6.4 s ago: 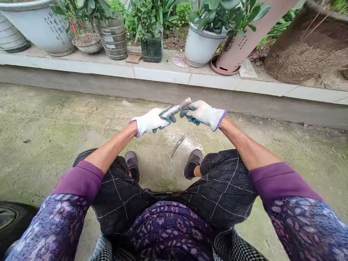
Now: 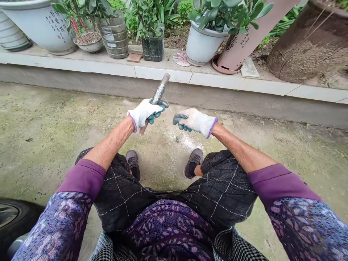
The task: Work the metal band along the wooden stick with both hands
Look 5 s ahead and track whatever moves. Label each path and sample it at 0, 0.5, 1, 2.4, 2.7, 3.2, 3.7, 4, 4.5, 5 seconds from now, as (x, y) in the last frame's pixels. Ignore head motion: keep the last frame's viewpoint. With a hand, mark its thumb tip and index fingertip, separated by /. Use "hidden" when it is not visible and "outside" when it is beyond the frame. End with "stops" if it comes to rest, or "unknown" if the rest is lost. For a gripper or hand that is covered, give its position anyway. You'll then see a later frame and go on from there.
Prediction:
wooden stick with thick silver wire coil: (156, 101) (156, 105) (169, 122) (170, 120) (174, 114) (158, 99) (172, 111) (167, 109) (169, 103) (170, 122)
short wooden stick with thin wire band: (177, 139) (181, 144) (173, 143) (183, 135) (186, 144) (181, 133) (186, 142) (182, 137) (183, 137) (174, 142)
left hand: (166, 110)/(167, 107) (164, 102)/(162, 102) (172, 132)/(174, 123) (171, 125)/(177, 117) (179, 124)/(183, 113) (167, 102)/(166, 93) (177, 121)/(180, 110) (172, 116)/(174, 106) (175, 113)/(177, 101) (172, 129)/(179, 120)
right hand: (179, 123)/(173, 125) (180, 125)/(176, 128) (187, 114)/(181, 116) (188, 113)/(185, 116) (188, 112)/(183, 114) (181, 118)/(177, 119) (188, 112)/(184, 114) (183, 119)/(179, 120) (185, 112)/(181, 114) (187, 113)/(183, 115)

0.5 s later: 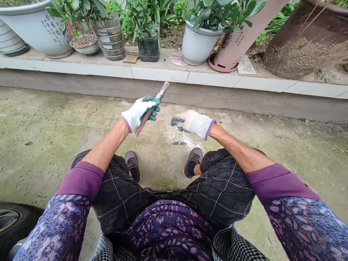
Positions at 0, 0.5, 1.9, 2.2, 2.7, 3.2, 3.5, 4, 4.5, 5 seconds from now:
wooden stick with thick silver wire coil: (153, 106) (166, 123) (168, 120) (171, 114) (154, 99) (169, 112) (164, 110) (166, 103) (167, 123) (162, 110)
short wooden stick with thin wire band: (179, 144) (171, 144) (181, 135) (184, 144) (179, 133) (184, 142) (180, 137) (181, 137) (172, 142) (176, 142)
left hand: (161, 102)/(159, 103) (169, 132)/(171, 123) (169, 126)/(174, 117) (176, 124)/(180, 113) (164, 103)/(163, 94) (173, 121)/(177, 111) (169, 117)/(172, 106) (172, 114)/(174, 101) (169, 130)/(176, 120) (164, 117)/(169, 104)
right hand: (178, 125)/(174, 128) (184, 114)/(179, 116) (185, 113)/(182, 116) (185, 112)/(181, 114) (178, 118)/(174, 119) (185, 112)/(181, 114) (180, 119)/(176, 120) (182, 112)/(179, 114) (184, 113)/(180, 115) (178, 117)/(174, 120)

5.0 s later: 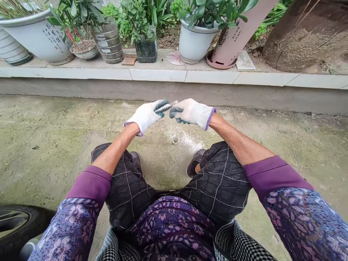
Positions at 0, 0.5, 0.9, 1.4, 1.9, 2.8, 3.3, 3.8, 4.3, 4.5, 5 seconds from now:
wooden stick with thick silver wire coil: (160, 110) (166, 110) (163, 118) (161, 106) (163, 121) (164, 120) (156, 101) (163, 123) (157, 110) (162, 117) (153, 104)
short wooden stick with thin wire band: (175, 141) (177, 142) (175, 138) (175, 144) (173, 139) (172, 142) (183, 129) (169, 147) (180, 140) (173, 137) (172, 138)
left hand: (163, 117)/(167, 103) (169, 121)/(173, 106) (164, 123)/(170, 113) (165, 116)/(169, 103) (165, 127)/(171, 118) (162, 128)/(168, 122) (163, 109)/(163, 101) (164, 130)/(170, 125) (162, 116)/(163, 108) (163, 123)/(167, 116) (162, 105)/(161, 99)
right hand: (175, 117)/(172, 119) (178, 109)/(175, 111) (177, 115)/(176, 118) (174, 111)/(171, 112) (181, 111)/(177, 114) (182, 114)/(175, 116) (172, 113)/(172, 116) (184, 104)/(183, 106) (173, 121)/(169, 123) (180, 113)/(176, 116) (173, 118)/(168, 121)

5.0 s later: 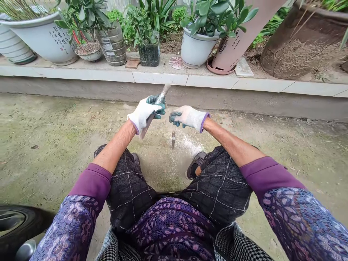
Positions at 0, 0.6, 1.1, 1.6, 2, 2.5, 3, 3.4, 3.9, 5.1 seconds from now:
wooden stick with thick silver wire coil: (157, 106) (169, 102) (186, 99) (192, 101) (180, 140) (189, 98) (186, 124) (186, 110) (186, 115) (183, 129)
short wooden stick with thin wire band: (173, 139) (164, 136) (160, 141) (156, 147) (156, 152) (162, 146) (160, 149) (163, 149) (158, 150) (162, 148)
left hand: (165, 107)/(164, 101) (169, 91)/(168, 91) (170, 106)/(171, 106) (171, 126)/(175, 124) (169, 125)/(172, 125) (173, 120)/(177, 120) (172, 128)/(176, 128) (171, 124)/(176, 124) (174, 126)/(179, 127) (172, 125)/(175, 126)
right hand: (175, 120)/(170, 122) (167, 114)/(168, 111) (187, 106)/(182, 113) (191, 111)/(195, 111) (185, 143)/(188, 143) (188, 106)/(186, 110) (190, 125)/(193, 125) (188, 120)/(186, 121) (190, 121)/(191, 121) (188, 136)/(185, 136)

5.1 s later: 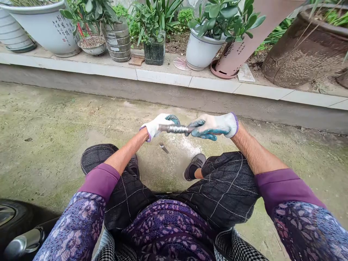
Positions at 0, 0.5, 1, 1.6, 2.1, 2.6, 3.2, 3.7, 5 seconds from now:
wooden stick with thick silver wire coil: (186, 130) (191, 107) (188, 126) (187, 130) (189, 110) (188, 127) (189, 108) (190, 120) (199, 99)
short wooden stick with thin wire band: (164, 148) (163, 148) (166, 143) (163, 143) (162, 142) (165, 143) (166, 143) (162, 138) (166, 133)
right hand: (191, 137)/(187, 136) (192, 115)/(192, 114) (193, 131)/(195, 130) (192, 136)/(189, 135) (193, 117)/(194, 117) (191, 134)/(188, 133) (191, 116)/(190, 115) (194, 126)/(195, 125) (195, 107)/(193, 106)

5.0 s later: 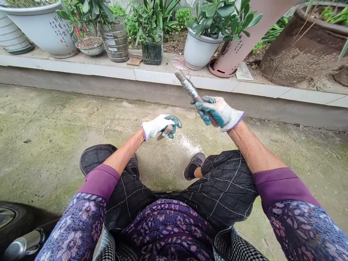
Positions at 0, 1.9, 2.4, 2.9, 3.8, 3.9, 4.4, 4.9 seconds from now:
wooden stick with thick silver wire coil: (197, 99) hidden (257, 79) (199, 90) (186, 110) (184, 113) (184, 128) (182, 113)
short wooden stick with thin wire band: (165, 133) (136, 104) (147, 124) (160, 146) (159, 153) (158, 150) (163, 149) (160, 142)
left hand: (180, 125)/(181, 128) (123, 75)/(137, 87) (154, 106)/(154, 106) (165, 108)/(169, 109) (171, 129)/(173, 128) (174, 129)/(177, 129) (170, 129)/(173, 130) (169, 125)/(173, 125)

